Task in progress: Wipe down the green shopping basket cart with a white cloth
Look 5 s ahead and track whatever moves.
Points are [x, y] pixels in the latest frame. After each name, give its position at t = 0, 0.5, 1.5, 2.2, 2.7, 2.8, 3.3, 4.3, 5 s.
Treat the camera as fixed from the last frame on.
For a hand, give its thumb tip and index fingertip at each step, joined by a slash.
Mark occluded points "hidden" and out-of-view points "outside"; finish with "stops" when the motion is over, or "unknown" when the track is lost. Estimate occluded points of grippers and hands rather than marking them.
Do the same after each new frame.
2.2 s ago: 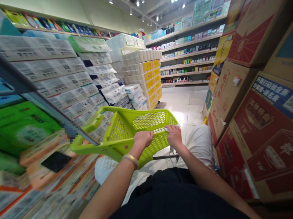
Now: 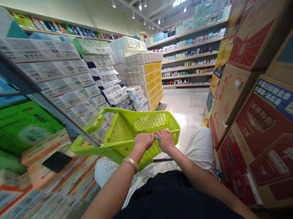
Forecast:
green shopping basket cart: [135, 135] [134, 135] [134, 135] [135, 135] [135, 135] [135, 135] [135, 135] [140, 132] [142, 130]
white cloth: [161, 134] [161, 133] [174, 132] [173, 131] [168, 133] [173, 132] [160, 134] [175, 134] [174, 136]
left hand: [153, 134]/[150, 140] [154, 134]/[150, 140] [154, 135]/[151, 141] [154, 135]/[151, 141] [154, 135]/[150, 141] [153, 135]/[150, 141] [154, 135]/[150, 141] [152, 133]/[149, 139] [151, 133]/[152, 129]
right hand: [159, 138]/[154, 135] [161, 137]/[156, 134] [172, 134]/[167, 131] [171, 135]/[167, 131] [167, 136]/[162, 133] [172, 135]/[167, 131] [160, 138]/[155, 135] [175, 137]/[170, 133] [175, 140]/[169, 135]

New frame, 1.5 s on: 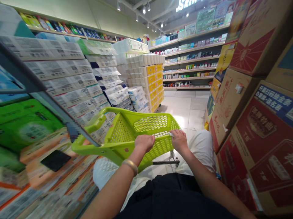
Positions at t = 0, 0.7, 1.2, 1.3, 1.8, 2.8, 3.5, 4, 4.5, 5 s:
green shopping basket cart: [135, 136] [135, 135] [135, 136] [136, 136] [136, 135] [140, 133] [143, 131] [149, 125] [151, 121] [151, 121]
white cloth: [174, 134] [173, 133] [169, 135] [174, 134] [161, 136] [175, 136] [174, 139] [176, 138] [159, 140] [169, 133]
left hand: [155, 136]/[151, 143] [154, 136]/[151, 142] [154, 136]/[150, 142] [154, 136]/[150, 143] [154, 137]/[151, 142] [153, 134]/[150, 140] [152, 134]/[152, 130] [154, 130]/[154, 123] [154, 142]/[157, 131] [150, 144]/[148, 136]
right hand: [172, 136]/[168, 133] [172, 137]/[167, 133] [168, 138]/[163, 135] [173, 137]/[168, 133] [160, 139]/[155, 137] [175, 139]/[170, 134] [176, 142]/[169, 137] [177, 142]/[171, 135] [161, 144]/[154, 136] [168, 138]/[162, 133]

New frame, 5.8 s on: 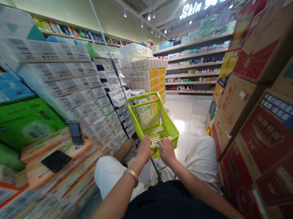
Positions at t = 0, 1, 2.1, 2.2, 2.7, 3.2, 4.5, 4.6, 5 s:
white cloth: [163, 142] [168, 139] [155, 147] [158, 145] [157, 145] [163, 142] [156, 146] stops
left hand: [154, 151]/[152, 144] [152, 152]/[150, 148] [151, 153]/[150, 149] [152, 153]/[150, 149] [153, 153]/[152, 149] [153, 154]/[151, 151] stops
right hand: [162, 146]/[157, 143] [167, 143]/[161, 141] [153, 152]/[149, 148] [157, 149]/[153, 146] [155, 150]/[151, 147] [161, 147]/[157, 145] [155, 152]/[149, 148] [158, 151]/[152, 147] [157, 152]/[151, 147]

